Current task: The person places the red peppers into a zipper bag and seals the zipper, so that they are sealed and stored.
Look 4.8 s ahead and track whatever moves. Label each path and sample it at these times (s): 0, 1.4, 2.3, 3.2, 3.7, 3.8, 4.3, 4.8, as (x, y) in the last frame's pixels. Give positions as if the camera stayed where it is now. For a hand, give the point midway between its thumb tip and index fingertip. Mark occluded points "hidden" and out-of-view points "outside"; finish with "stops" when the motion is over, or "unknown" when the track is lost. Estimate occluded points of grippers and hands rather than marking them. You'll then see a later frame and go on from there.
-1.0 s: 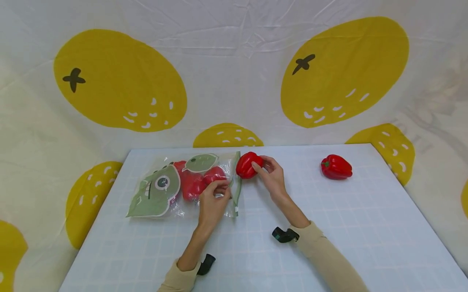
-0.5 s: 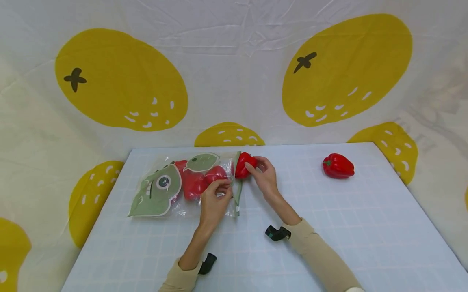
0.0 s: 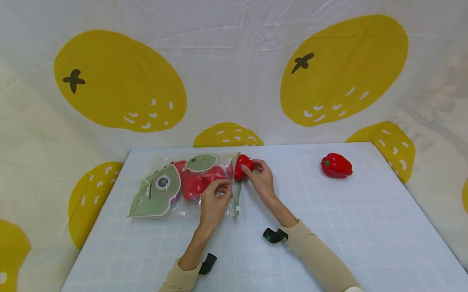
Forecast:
red bell pepper: (241, 167) (225, 169) (217, 165) (205, 167) (200, 169) stops
right hand: (247, 163) (234, 170) (228, 168) (216, 167) (216, 167) (216, 166) (226, 164) (235, 166)

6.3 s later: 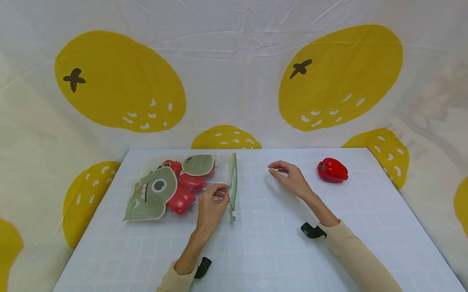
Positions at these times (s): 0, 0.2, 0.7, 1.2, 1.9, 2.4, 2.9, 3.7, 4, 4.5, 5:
red bell pepper: (332, 170) (332, 170) (332, 170) (332, 170) (331, 169) (331, 170) (330, 170) (328, 169) (324, 168) (318, 166) (306, 164)
right hand: (269, 170) (276, 169) (293, 167) (308, 166) (328, 168) (330, 174) (330, 172) (328, 169) (326, 168) (320, 164) (309, 160)

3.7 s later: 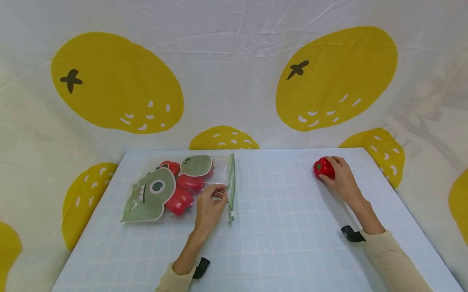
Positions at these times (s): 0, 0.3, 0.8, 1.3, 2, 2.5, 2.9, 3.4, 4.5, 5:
red bell pepper: (325, 169) (322, 168) (315, 166) (303, 164) (287, 163) (274, 162) (264, 163) (251, 165) (233, 177) (225, 180)
right hand: (325, 169) (323, 168) (318, 164) (307, 160) (292, 157) (280, 156) (270, 157) (257, 159) (237, 169) (229, 174)

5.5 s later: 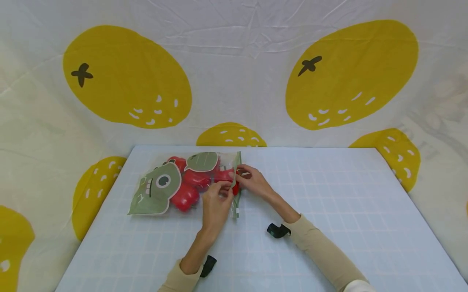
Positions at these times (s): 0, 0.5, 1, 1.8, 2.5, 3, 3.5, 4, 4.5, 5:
red bell pepper: (227, 179) (221, 181) (219, 183) (212, 190) stops
left hand: (232, 189) (233, 194) (232, 194) (233, 192) (234, 195) (236, 197) (233, 208) (227, 219) (232, 233) (237, 231)
right hand: (232, 173) (231, 177) (231, 180) (224, 184) (229, 182) (240, 181) (246, 188) (250, 200) (243, 213) (234, 223)

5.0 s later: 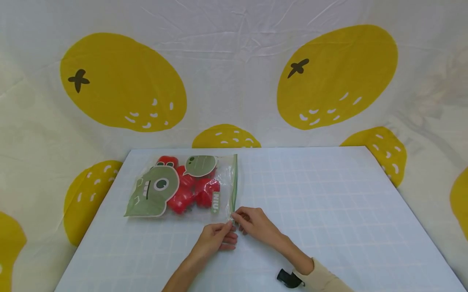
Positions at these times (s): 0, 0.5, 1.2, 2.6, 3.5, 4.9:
right hand: (231, 221) (230, 222) (231, 216) (234, 192) (234, 180) (234, 160)

